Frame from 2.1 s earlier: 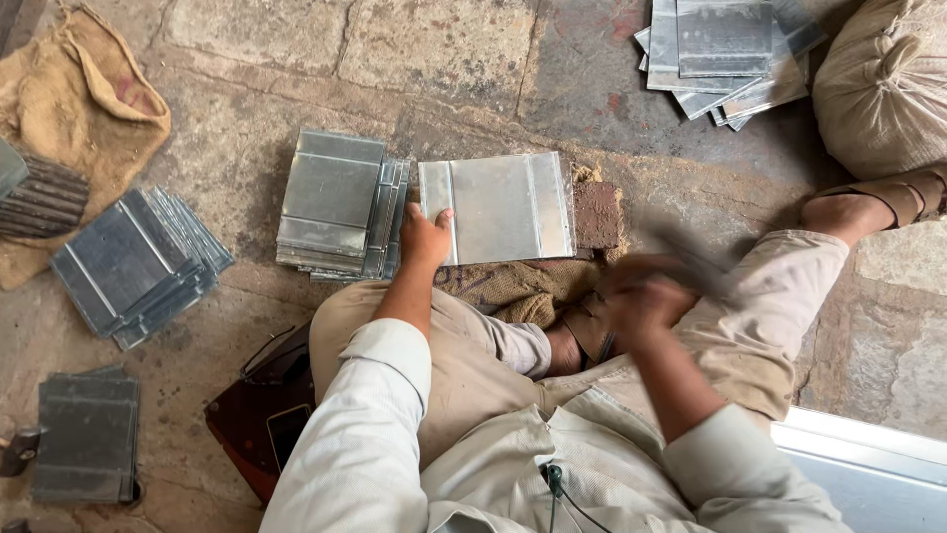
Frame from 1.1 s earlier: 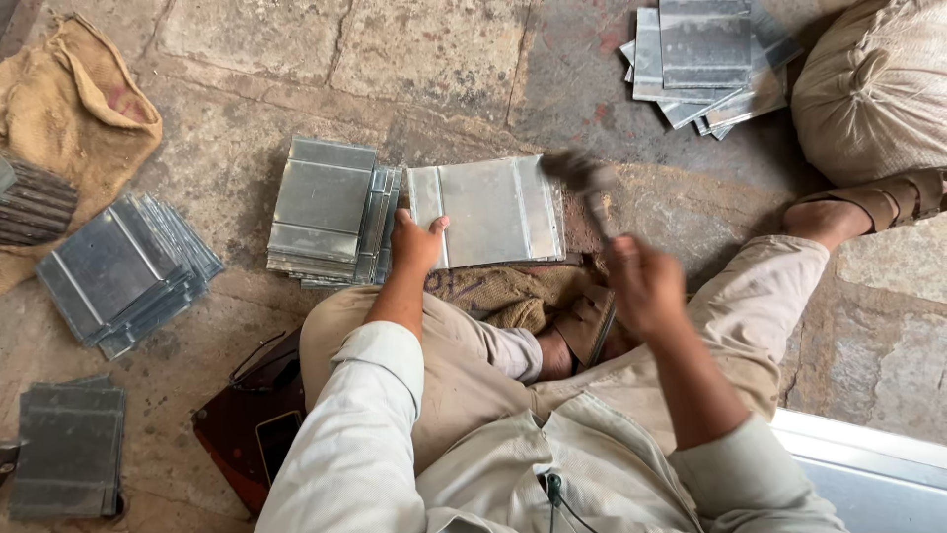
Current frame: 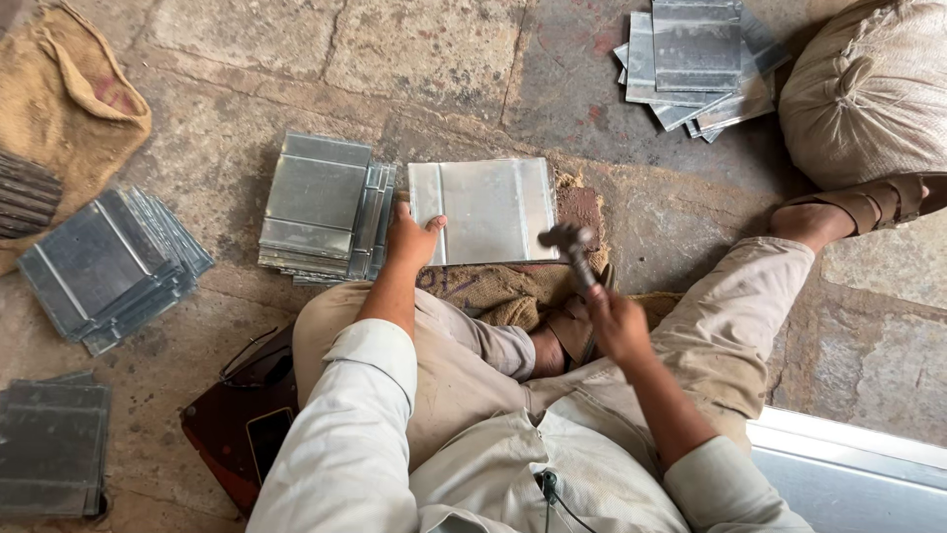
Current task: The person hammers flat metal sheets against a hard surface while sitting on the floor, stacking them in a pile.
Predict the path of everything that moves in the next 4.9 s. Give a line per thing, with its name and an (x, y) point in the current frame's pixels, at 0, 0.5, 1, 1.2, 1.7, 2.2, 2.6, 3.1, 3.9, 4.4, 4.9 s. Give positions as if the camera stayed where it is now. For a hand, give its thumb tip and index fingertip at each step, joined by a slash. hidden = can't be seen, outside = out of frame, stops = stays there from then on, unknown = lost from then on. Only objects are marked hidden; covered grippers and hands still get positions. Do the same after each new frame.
ball-peen hammer: (582, 272) (638, 218) (777, 202) (605, 200) (566, 217) (604, 274) (598, 269) (589, 266) (600, 264) (597, 277) (637, 235)
creased rectangular metal sheet: (482, 212) (486, 222) (483, 226) (484, 227) (483, 221) (472, 213) (463, 211) (483, 167) (476, 209) (513, 221) (491, 226)
left hand: (444, 218)/(407, 205) (444, 225)/(408, 211) (444, 230)/(402, 212) (443, 233)/(403, 216) (442, 227)/(399, 211) (420, 213)/(415, 214) (396, 200)/(400, 204) (516, 197)/(496, 162) (406, 214)/(387, 205) (463, 233)/(433, 208) (453, 236)/(408, 215)
right hand: (596, 286)/(594, 308) (634, 227)/(617, 244) (715, 232)/(679, 215) (598, 213)/(592, 215) (572, 233)/(577, 247) (593, 281)/(597, 300) (577, 282)/(584, 300) (575, 285)/(580, 299) (590, 292)/(602, 271) (584, 302)/(591, 281) (628, 256)/(628, 270)

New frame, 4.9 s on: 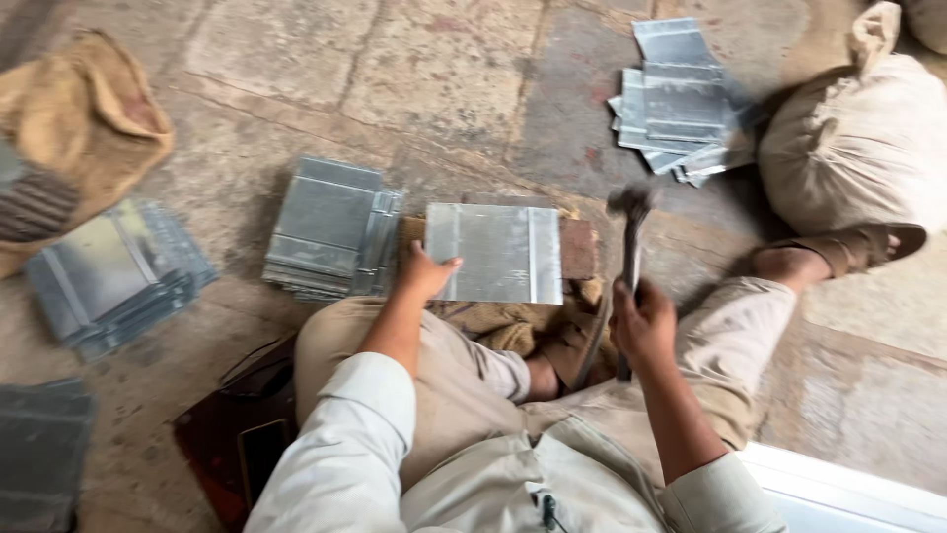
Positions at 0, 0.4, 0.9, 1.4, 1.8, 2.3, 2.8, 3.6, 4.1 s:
ball-peen hammer: (630, 266) (909, 244) (617, 217) (586, 242) (584, 240) (581, 237) (695, 266) (604, 260) (844, 247)
left hand: (456, 260)/(414, 237) (462, 267)/(422, 227) (462, 269)/(419, 218) stops
right hand: (621, 285)/(621, 299) (744, 290)/(755, 268) (615, 244)/(611, 254) (606, 259)/(598, 270) (766, 207)/(726, 212) (589, 257)/(591, 264) (627, 278)/(624, 263) (597, 284)/(595, 290) (776, 263)/(751, 256)

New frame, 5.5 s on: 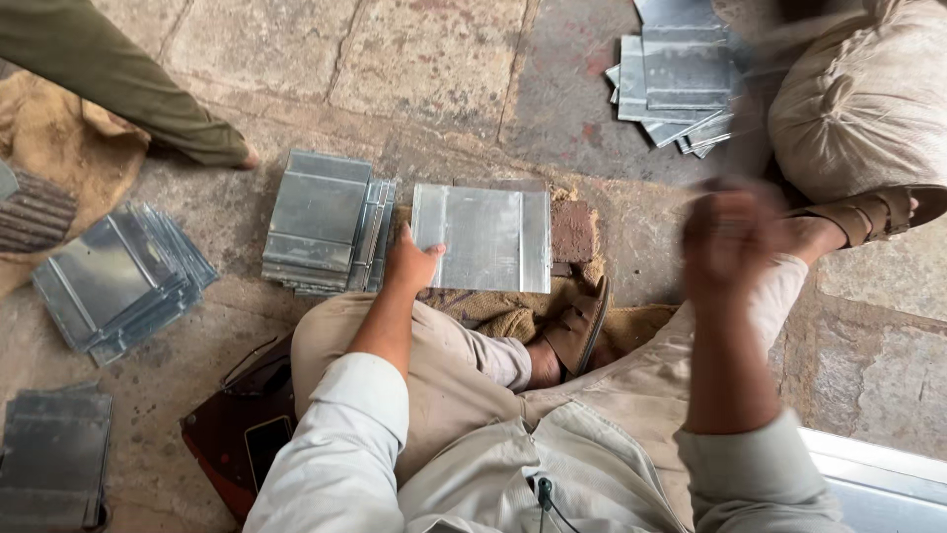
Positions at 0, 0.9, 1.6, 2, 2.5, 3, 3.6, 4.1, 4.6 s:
ball-peen hammer: (752, 126) (859, 235) (815, 189) (551, 262) (850, 311) (671, 164) (570, 242) (752, 319) (778, 209)
creased rectangular metal sheet: (481, 238) (476, 232) (476, 232) (473, 228) (476, 231) (471, 222) (468, 219) (475, 219) (467, 215)
left hand: (442, 247)/(401, 223) (435, 242)/(402, 235) (432, 241)/(396, 231) (429, 241)/(394, 232) (428, 238)/(394, 229) (422, 234)/(394, 228) (417, 231)/(392, 227) (419, 230)/(397, 225) (412, 226)/(394, 224)
right hand: (713, 215)/(702, 217) (794, 253)/(763, 244) (785, 233)/(773, 223) (574, 299)/(575, 299) (744, 288)/(722, 272) (671, 237)/(664, 251) (589, 285)/(591, 294) (604, 296)/(599, 301) (786, 255)/(773, 233)

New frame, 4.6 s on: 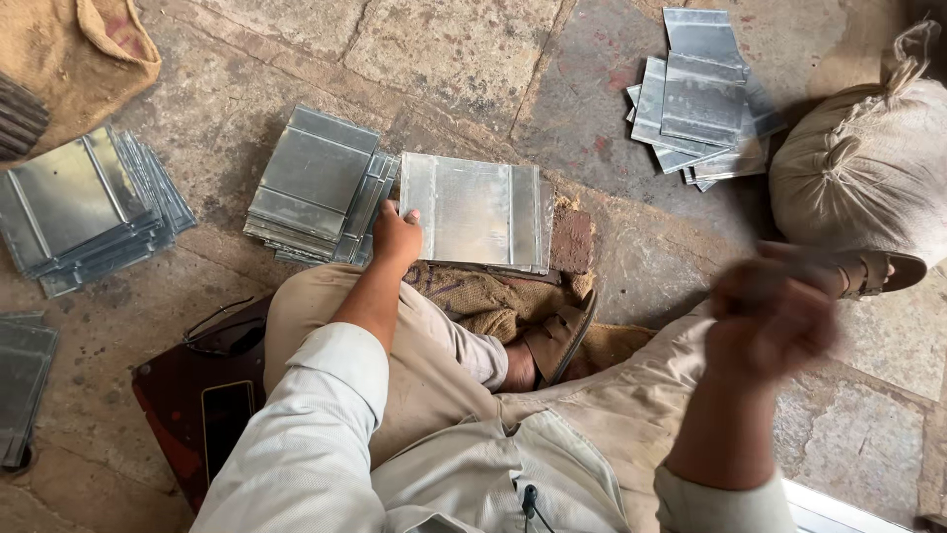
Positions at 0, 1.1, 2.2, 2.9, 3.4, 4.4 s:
ball-peen hammer: (799, 266) (566, 305) (639, 256) (579, 261) (580, 280) (585, 291)
creased rectangular metal sheet: (472, 212) (471, 208) (469, 226) (470, 240) (484, 226) (476, 237)
left hand: (415, 212)/(397, 206) (415, 209)/(399, 204) (425, 220)/(393, 207) (420, 229)/(397, 220) (431, 203)/(432, 203) (442, 247)/(396, 198)
right hand: (798, 311)/(789, 289) (569, 333)/(569, 327) (636, 310)/(626, 314) (578, 286)/(567, 297) (576, 309)/(567, 310) (567, 315)/(568, 323)

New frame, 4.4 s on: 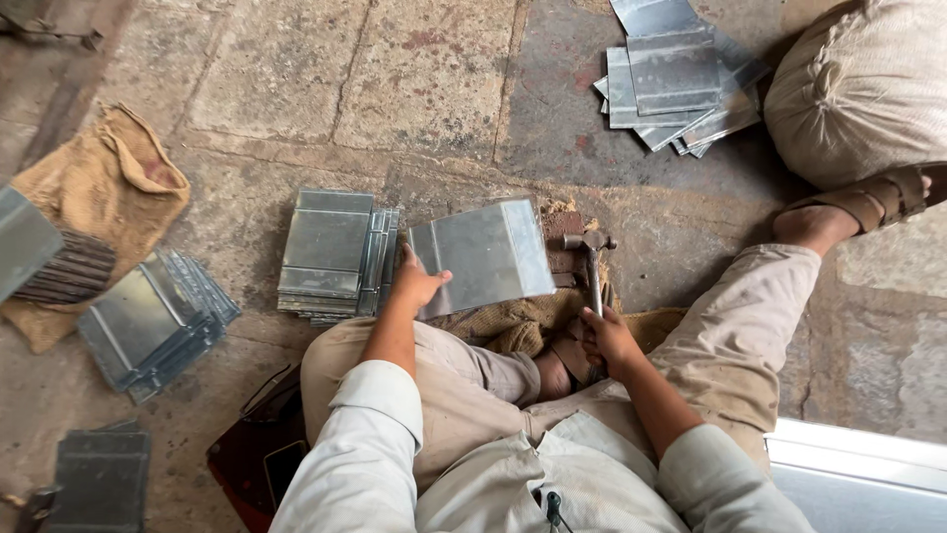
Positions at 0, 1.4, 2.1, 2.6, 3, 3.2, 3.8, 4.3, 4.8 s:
ball-peen hammer: (593, 281) (804, 307) (835, 316) (725, 184) (671, 255) (603, 186) (557, 243) (796, 309) (765, 174)
left hand: (450, 275)/(400, 243) (459, 278)/(407, 236) (462, 279)/(410, 239) (463, 277)/(411, 234) (462, 276)/(412, 235) (462, 275)/(408, 233) (460, 278)/(417, 234) (460, 279)/(415, 235) (456, 277)/(409, 251)
right hand: (582, 308)/(585, 315) (648, 244)/(646, 240) (728, 253)/(727, 240) (657, 243)/(655, 248) (596, 258)/(594, 245) (620, 210)/(599, 225) (561, 253)/(565, 267) (686, 257)/(673, 252) (764, 194)/(733, 193)

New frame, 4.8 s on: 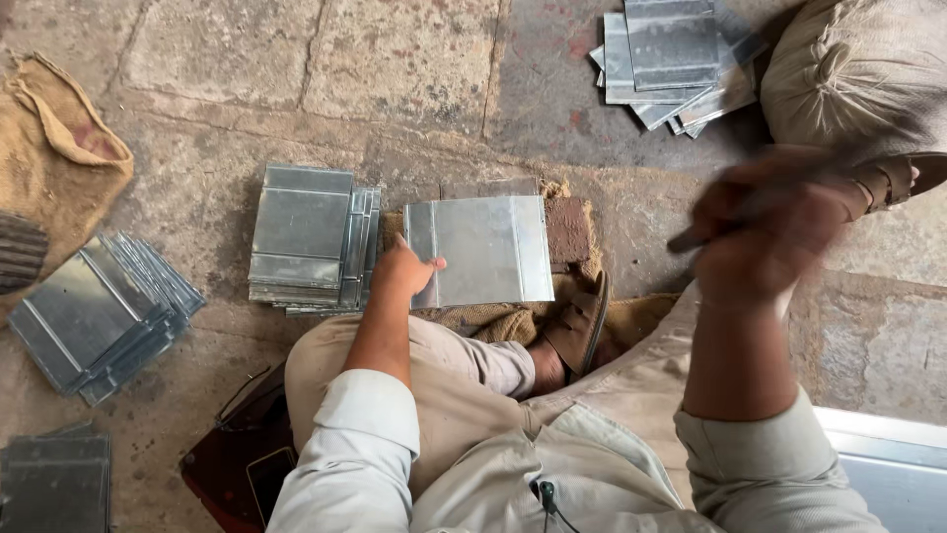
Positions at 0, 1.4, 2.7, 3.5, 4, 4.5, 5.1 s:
ball-peen hammer: (806, 181) (744, 131) (576, 211) (583, 209) (578, 255) (864, 302) (838, 200)
left hand: (445, 267)/(393, 237) (446, 260)/(397, 252) (446, 258)/(397, 256) (445, 255)/(398, 250) (444, 255)/(397, 253) (445, 253)/(396, 244) (447, 251)/(393, 240)
right hand: (803, 204)/(768, 199) (710, 198)/(683, 217) (585, 247)/(586, 262) (597, 251)/(600, 270) (589, 284)/(589, 275) (780, 307)/(756, 280) (778, 263)/(753, 252)

